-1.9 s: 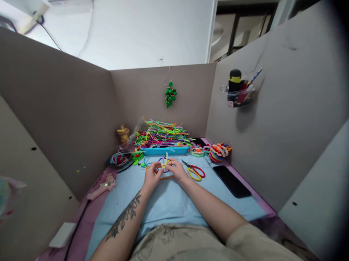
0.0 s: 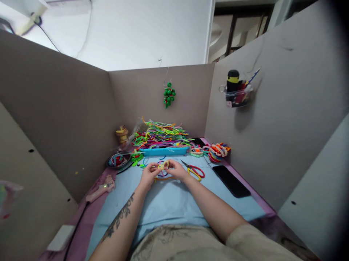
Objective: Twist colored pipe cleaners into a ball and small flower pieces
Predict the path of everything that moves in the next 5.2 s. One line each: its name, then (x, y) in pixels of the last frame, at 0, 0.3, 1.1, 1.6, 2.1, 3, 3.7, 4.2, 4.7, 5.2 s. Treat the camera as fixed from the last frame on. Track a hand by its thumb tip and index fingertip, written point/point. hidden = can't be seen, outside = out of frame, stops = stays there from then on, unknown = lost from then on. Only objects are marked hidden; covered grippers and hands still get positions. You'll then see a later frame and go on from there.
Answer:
yellow, cream and purple twisted pipe cleaner piece: (162, 167) (163, 167) (162, 166) (161, 164) (155, 167) (163, 168) (163, 171) (159, 166) (162, 166) (163, 167)
left hand: (162, 169)/(159, 166) (162, 170)/(160, 167) (162, 169)/(159, 166) (161, 167)/(157, 165) (155, 164)/(151, 163) (163, 170)/(159, 167) (164, 171)/(161, 168) (159, 167)/(156, 164) (162, 169)/(159, 166) (164, 170)/(161, 166)
right hand: (166, 170)/(164, 166) (162, 175)/(163, 161) (167, 168)/(167, 157) (168, 166)/(169, 167) (158, 186)/(159, 187) (165, 167)/(164, 168) (166, 168)/(165, 170) (162, 172)/(159, 171) (165, 167)/(163, 162) (164, 168)/(163, 167)

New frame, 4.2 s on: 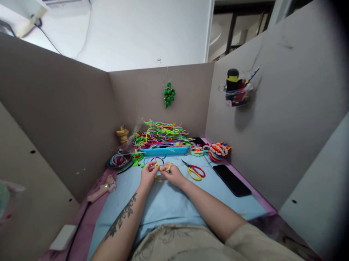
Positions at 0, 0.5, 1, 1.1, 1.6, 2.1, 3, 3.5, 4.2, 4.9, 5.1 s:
left hand: (160, 167)/(156, 164) (162, 169)/(159, 166) (165, 170)/(161, 166) (166, 171)/(163, 166) (163, 169)/(160, 163) (162, 169)/(160, 161) (161, 169)/(163, 166) stops
right hand: (163, 172)/(160, 171) (165, 167)/(164, 162) (165, 168)/(164, 167) (165, 168)/(165, 167) (167, 164)/(168, 169) (166, 163)/(167, 167) (165, 166)/(165, 165) (165, 165)/(165, 164) (172, 162)/(171, 160) (172, 162)/(170, 163) (169, 164)/(168, 166)

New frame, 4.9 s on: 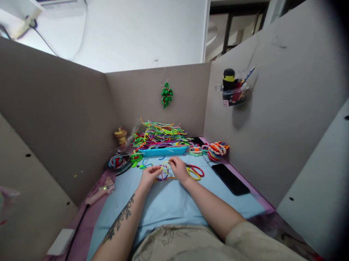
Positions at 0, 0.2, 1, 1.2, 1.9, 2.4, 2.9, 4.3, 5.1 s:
left hand: (162, 170)/(161, 167) (162, 170)/(161, 167) (160, 169)/(159, 166) (161, 169)/(159, 167) (158, 168)/(157, 166) (158, 167)/(156, 164) (160, 168)/(154, 162) (162, 171)/(157, 166) (163, 171)/(157, 168)
right hand: (170, 162)/(169, 163) (168, 164)/(167, 166) (161, 176)/(161, 162) (162, 171)/(162, 162) (160, 177)/(159, 179) (165, 169)/(162, 167) (164, 168)/(164, 169) (163, 170)/(164, 172) (165, 165)/(165, 166)

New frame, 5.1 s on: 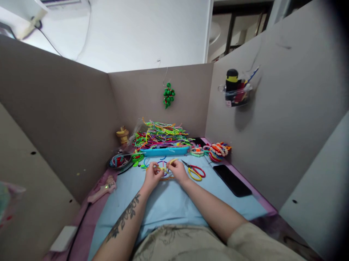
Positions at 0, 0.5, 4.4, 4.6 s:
yellow, cream and purple twisted pipe cleaner piece: (164, 169) (164, 169) (164, 164) (167, 160)

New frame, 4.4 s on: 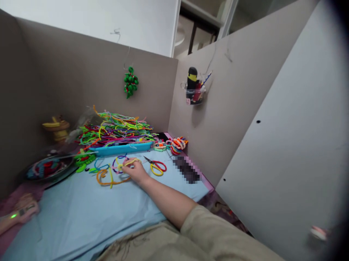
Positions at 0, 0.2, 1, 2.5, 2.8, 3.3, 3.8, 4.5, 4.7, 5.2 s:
yellow, cream and purple twisted pipe cleaner piece: (121, 166) (126, 160) (123, 165) (121, 164) (124, 165) (124, 168) (123, 168) (121, 168) (121, 167) (121, 165)
right hand: (123, 167)/(123, 168) (129, 162)/(129, 162) (124, 167)/(125, 168) (134, 160)/(133, 159) (133, 161)/(132, 161) (128, 168)/(126, 167) (124, 174)/(125, 165) (123, 174)/(123, 161) (121, 174)/(122, 161) (129, 168)/(127, 158)

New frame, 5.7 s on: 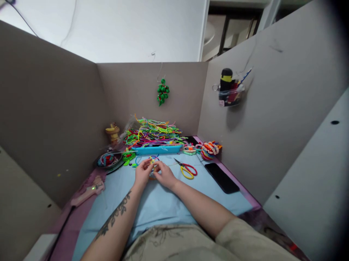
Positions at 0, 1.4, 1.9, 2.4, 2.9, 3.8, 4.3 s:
left hand: (154, 164)/(152, 159) (157, 167)/(155, 161) (153, 163)/(149, 158) (150, 164)/(147, 160) (151, 163)/(148, 160) (159, 169)/(156, 164) (157, 167)/(152, 161)
right hand: (156, 173)/(153, 165) (160, 165)/(158, 167) (157, 168)/(156, 167) (157, 170)/(154, 171) (156, 170)/(156, 161) (161, 163)/(161, 166) (161, 161)/(160, 163)

